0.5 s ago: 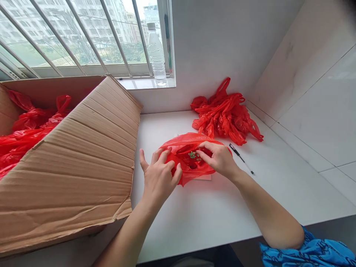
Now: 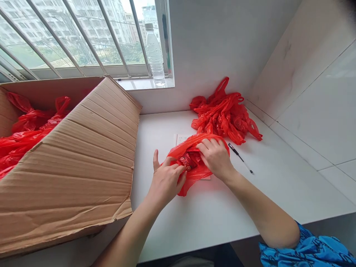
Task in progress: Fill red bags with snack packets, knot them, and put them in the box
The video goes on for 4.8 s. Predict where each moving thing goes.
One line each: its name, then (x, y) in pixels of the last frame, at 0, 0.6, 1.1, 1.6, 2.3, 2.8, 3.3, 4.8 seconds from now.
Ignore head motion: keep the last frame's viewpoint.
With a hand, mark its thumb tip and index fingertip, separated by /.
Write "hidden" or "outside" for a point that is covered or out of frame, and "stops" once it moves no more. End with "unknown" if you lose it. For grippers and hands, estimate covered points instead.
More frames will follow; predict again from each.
red plastic bag with snacks: (194, 160) (193, 159) (195, 163) (195, 163) (195, 163) (195, 163) (195, 163) (180, 149)
left hand: (184, 171)/(188, 173) (182, 168)/(181, 170) (181, 162)/(182, 167) (182, 163)/(183, 160) (176, 159)/(175, 150) (179, 161)/(179, 152) (181, 161)/(178, 150) (138, 130)/(138, 127)
right hand: (203, 150)/(197, 150) (193, 160)/(188, 157) (194, 153)/(188, 154) (192, 161)/(187, 149) (192, 158)/(188, 157) (188, 163)/(190, 153) (191, 157)/(186, 151) (221, 131)/(222, 129)

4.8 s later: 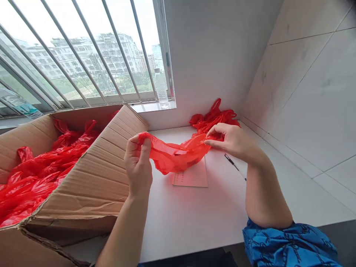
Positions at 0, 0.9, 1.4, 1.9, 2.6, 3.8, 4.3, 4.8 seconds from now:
red plastic bag with snacks: (177, 154) (182, 166) (183, 165) (182, 167) (179, 159) (189, 163) (184, 170) (189, 178)
left hand: (149, 142)/(150, 140) (186, 142)/(189, 136) (180, 138)/(179, 132) (185, 145)/(186, 140) (169, 133)/(173, 129) (186, 162)/(183, 151) (181, 166)/(178, 168) (183, 169)/(181, 158)
right hand: (206, 142)/(208, 140) (181, 140)/(174, 134) (187, 138)/(183, 140) (191, 144)/(184, 141) (200, 144)/(209, 145) (198, 154)/(193, 144) (190, 171)/(191, 171) (186, 173)/(183, 161)

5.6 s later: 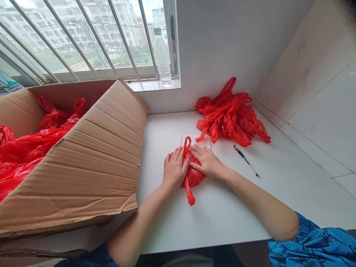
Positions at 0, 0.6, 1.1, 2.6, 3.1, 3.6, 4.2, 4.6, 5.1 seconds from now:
red plastic bag with snacks: hidden hidden hidden hidden hidden hidden (260, 118) (232, 112) (189, 157)
left hand: (187, 159)/(185, 149) (187, 160)/(186, 150) (193, 167)/(186, 150) unknown
right hand: (190, 163)/(188, 149) (190, 164)/(188, 151) (192, 163)/(187, 155) (187, 166)/(193, 172) (188, 160)/(193, 164) (228, 121)/(223, 124) (266, 106)/(262, 114) (248, 108)/(248, 101) (196, 153)/(193, 143)

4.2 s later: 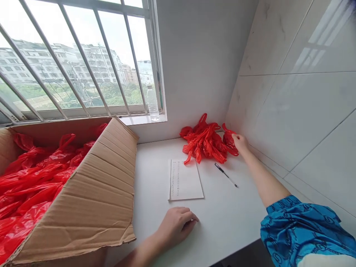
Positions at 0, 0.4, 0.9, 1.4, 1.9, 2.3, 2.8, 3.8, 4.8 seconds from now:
red plastic bag with snacks: (230, 141) (210, 139) (183, 178) (183, 178) (178, 181) (179, 180) (180, 181) (179, 182) (179, 179)
left hand: (192, 221)/(198, 223) (188, 209)/(193, 206) (179, 193)/(163, 175) (176, 189)/(173, 179) (169, 184)/(169, 179) (167, 183)/(168, 179) (164, 182)/(166, 178) (162, 183)/(167, 180) (166, 184)/(167, 181)
right hand: (231, 133)/(230, 138) (218, 136)/(218, 132) (189, 173)/(185, 165) (191, 171)/(188, 164) (185, 179)/(182, 172) (187, 174)/(183, 171) (187, 173)/(182, 171) (188, 175)/(183, 173) (189, 174)/(186, 166)

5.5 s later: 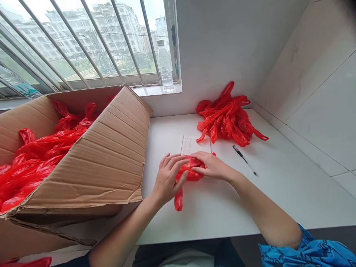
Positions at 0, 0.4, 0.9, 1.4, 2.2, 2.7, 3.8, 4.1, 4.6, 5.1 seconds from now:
left hand: (185, 173)/(188, 161) (187, 166)/(189, 153) (187, 166)/(188, 153) (187, 166)/(188, 153) (186, 166)/(182, 153) (183, 161)/(181, 151) (185, 158)/(184, 161) (183, 156)/(184, 161) (179, 154)/(184, 160) (181, 156)/(184, 156)
right hand: (194, 168)/(189, 159) (194, 164)/(188, 153) (190, 165)/(188, 153) (190, 165)/(188, 154) (190, 165)/(194, 152) (197, 161)/(199, 148) (198, 155)/(196, 154) (199, 153)/(196, 154) (200, 151)/(195, 152) (204, 145)/(200, 150)

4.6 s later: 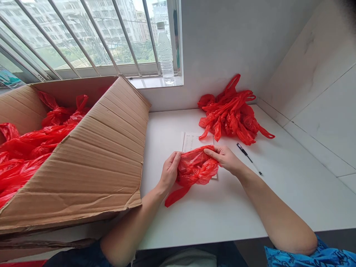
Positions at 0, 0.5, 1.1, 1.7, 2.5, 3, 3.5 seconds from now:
red plastic bag with snacks: (196, 166) (198, 164) (200, 164) (199, 164) (197, 160) outside outside
left hand: (182, 153)/(186, 159) (184, 156)/(186, 155) (188, 161)/(189, 154) (187, 160)/(189, 154) (202, 173)/(202, 163) outside unknown
right hand: (205, 150)/(199, 151) (209, 144)/(204, 148) (210, 142)/(207, 148) (210, 142)/(205, 148) (212, 144)/(210, 149) (204, 161)/(204, 166) (196, 169)/(198, 172)

